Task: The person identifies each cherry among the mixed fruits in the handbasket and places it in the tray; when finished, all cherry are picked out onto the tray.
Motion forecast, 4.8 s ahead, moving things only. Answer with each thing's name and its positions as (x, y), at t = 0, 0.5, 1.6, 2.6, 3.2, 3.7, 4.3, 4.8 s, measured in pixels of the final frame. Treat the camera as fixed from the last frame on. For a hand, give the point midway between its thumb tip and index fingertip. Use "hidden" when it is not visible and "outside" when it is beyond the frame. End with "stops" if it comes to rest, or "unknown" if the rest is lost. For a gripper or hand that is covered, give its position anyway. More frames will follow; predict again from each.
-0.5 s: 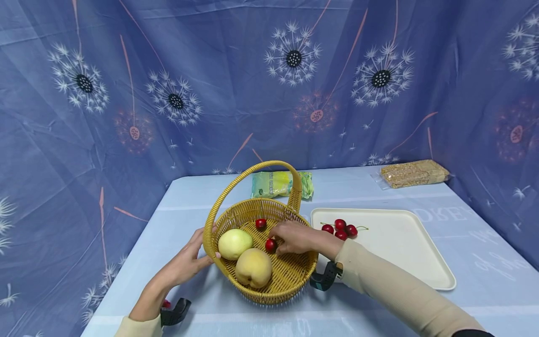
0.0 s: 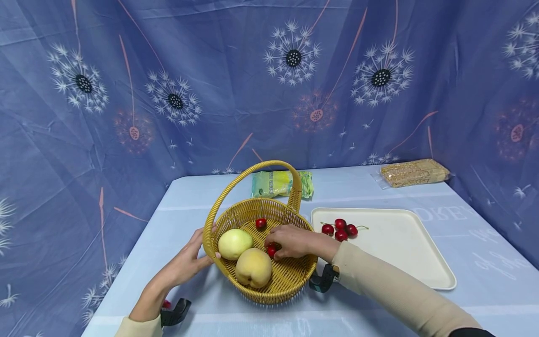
red cherry: (272, 250) (274, 243) (326, 231) (335, 242) (330, 241) stops
right hand: (269, 255) (270, 249) (326, 235) (335, 247) (334, 243) (328, 231) (287, 224) (259, 215)

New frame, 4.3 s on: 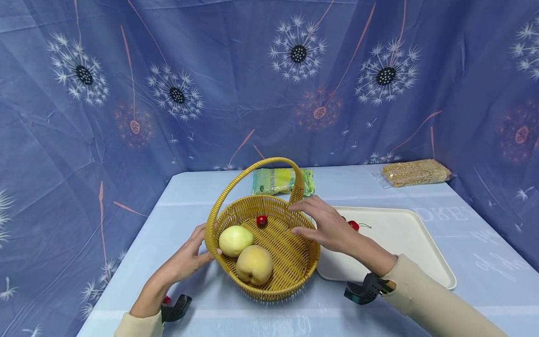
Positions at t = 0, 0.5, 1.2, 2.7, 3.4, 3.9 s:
red cherry: (262, 221) (262, 221) (262, 221) (262, 222) (285, 216) (316, 218)
right hand: (290, 222) (262, 213) (253, 210) (259, 226) (283, 218) (317, 223)

